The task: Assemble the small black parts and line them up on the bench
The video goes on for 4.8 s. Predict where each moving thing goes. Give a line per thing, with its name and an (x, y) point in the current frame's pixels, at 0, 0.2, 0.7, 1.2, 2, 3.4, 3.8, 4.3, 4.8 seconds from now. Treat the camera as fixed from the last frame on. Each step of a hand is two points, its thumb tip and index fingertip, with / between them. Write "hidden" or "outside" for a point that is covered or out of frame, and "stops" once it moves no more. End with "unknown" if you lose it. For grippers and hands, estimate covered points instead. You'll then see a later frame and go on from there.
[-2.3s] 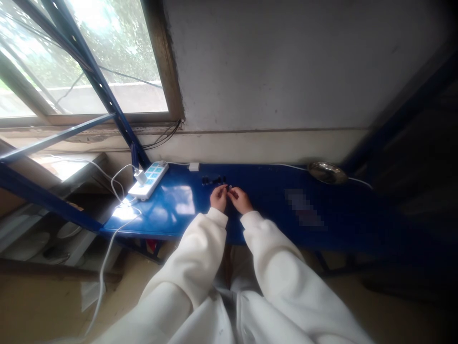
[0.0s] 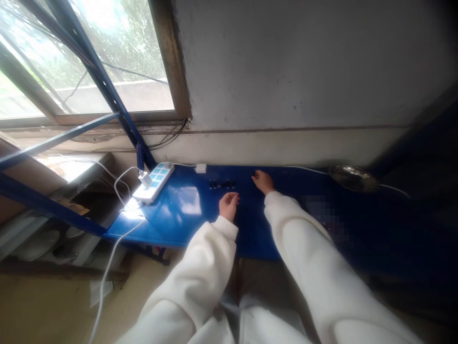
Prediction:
small black part: (233, 183) (233, 183) (233, 183) (233, 183) (237, 191) (241, 197) (240, 197) (237, 197) (237, 196)
left hand: (237, 196)/(238, 196) (237, 196)/(238, 195) (235, 196)/(237, 195) (230, 195)/(233, 195) (238, 193)/(232, 187) (240, 194)/(238, 194) (237, 193)/(236, 200) (232, 191)/(233, 201) (237, 193)/(234, 196)
right hand: (253, 178)/(253, 178) (254, 178)/(255, 177) (256, 181)/(260, 176) (233, 189)/(234, 185) (244, 193)/(240, 188) (248, 191)/(248, 202) (247, 192)/(247, 203) (245, 192)/(246, 205) (249, 190)/(248, 195)

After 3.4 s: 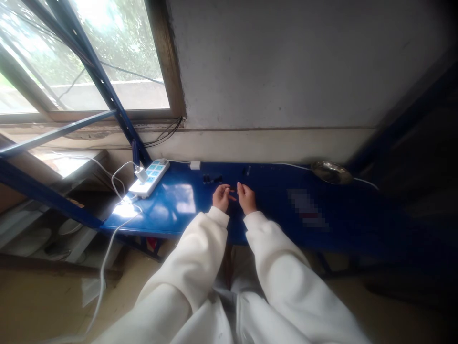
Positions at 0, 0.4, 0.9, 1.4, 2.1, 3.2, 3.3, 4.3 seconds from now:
small black part: (232, 189) (231, 189) (229, 189) (228, 189) (227, 190) (245, 175) stops
right hand: (239, 184)/(238, 194) (237, 184)/(238, 195) (235, 185)/(237, 197) (240, 183)/(239, 188) (226, 194)/(226, 193) (244, 175)/(245, 177) (244, 175)/(245, 177) (248, 178)/(250, 177)

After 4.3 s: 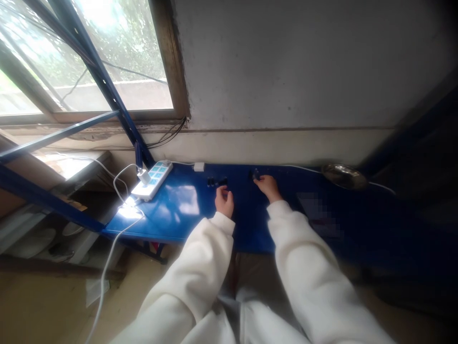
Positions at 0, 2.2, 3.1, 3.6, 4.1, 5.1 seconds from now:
small black part: (225, 182) (227, 180) (232, 182) (235, 182) (251, 182) (251, 179)
left hand: (231, 192)/(227, 187) (227, 180)/(228, 178) (233, 181)/(233, 183) (230, 179)/(231, 178) (228, 192)/(229, 196) (225, 193)/(229, 196)

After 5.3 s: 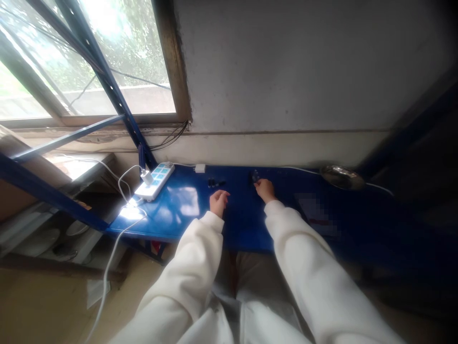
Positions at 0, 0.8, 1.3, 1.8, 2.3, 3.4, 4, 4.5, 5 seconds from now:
small black part: (222, 183) hidden hidden (233, 185) (234, 182) (234, 186) (254, 186) (250, 186) (250, 184)
left hand: (225, 193)/(229, 196) (225, 186)/(226, 181) (226, 181)/(228, 181) (232, 182)/(228, 183) (229, 179)/(227, 189) (233, 181)/(234, 185) (228, 192)/(227, 195) stops
right hand: (256, 185)/(255, 185) (250, 189)/(248, 188) (248, 191)/(246, 190) (246, 178)/(241, 184) (240, 175)/(244, 188) (232, 190)/(234, 191) (255, 186)/(257, 189) (249, 187)/(251, 189) (257, 188)/(257, 188)

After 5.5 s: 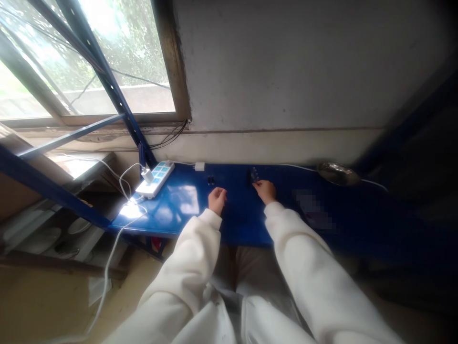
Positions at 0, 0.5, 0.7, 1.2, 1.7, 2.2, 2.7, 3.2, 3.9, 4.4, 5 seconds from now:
small black part: (213, 180) (213, 180) hidden hidden hidden hidden (231, 177) (235, 181) (233, 185) (232, 186) (228, 189)
left hand: (226, 190)/(226, 193) (229, 189)/(228, 192) (224, 171)/(223, 173) (215, 180)/(216, 174) (213, 180)/(213, 177) (213, 178)/(213, 179) (233, 176)/(234, 175) (232, 181)/(232, 183) (228, 178)/(226, 195) (227, 181)/(227, 195) (225, 182)/(226, 193)
right hand: (254, 184)/(254, 185) (259, 186)/(258, 182) (255, 187)/(254, 185) (253, 189)/(251, 186) (253, 188)/(251, 186) (253, 188)/(251, 186) (250, 178)/(245, 186) (246, 175)/(246, 190) (241, 179)/(241, 194) (242, 183)/(244, 196) (239, 188)/(239, 188)

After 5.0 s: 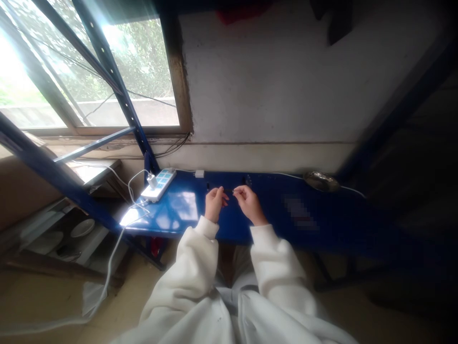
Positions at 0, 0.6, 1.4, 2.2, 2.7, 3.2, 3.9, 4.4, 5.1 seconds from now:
small black part: (225, 193) (223, 191) (235, 190) (243, 192) (243, 192) hidden hidden hidden hidden
small black part: (208, 185) (208, 185) (208, 185) (208, 185) (208, 185) (216, 187) (231, 191) (231, 189) (221, 189)
left hand: (223, 186)/(224, 196) (222, 186)/(222, 191) (237, 190)/(232, 191) (244, 195)/(243, 194) (235, 189)/(233, 185) (209, 184)/(210, 178) (228, 184)/(228, 187) (228, 185)/(229, 192) (222, 185)/(221, 188)
right hand: (234, 191)/(234, 192) (231, 195)/(233, 195) (253, 189)/(255, 191) (250, 194)/(250, 195) (248, 196)/(250, 194) (242, 190)/(244, 188) (237, 184)/(235, 194) (239, 183)/(238, 196) (252, 182)/(245, 192)

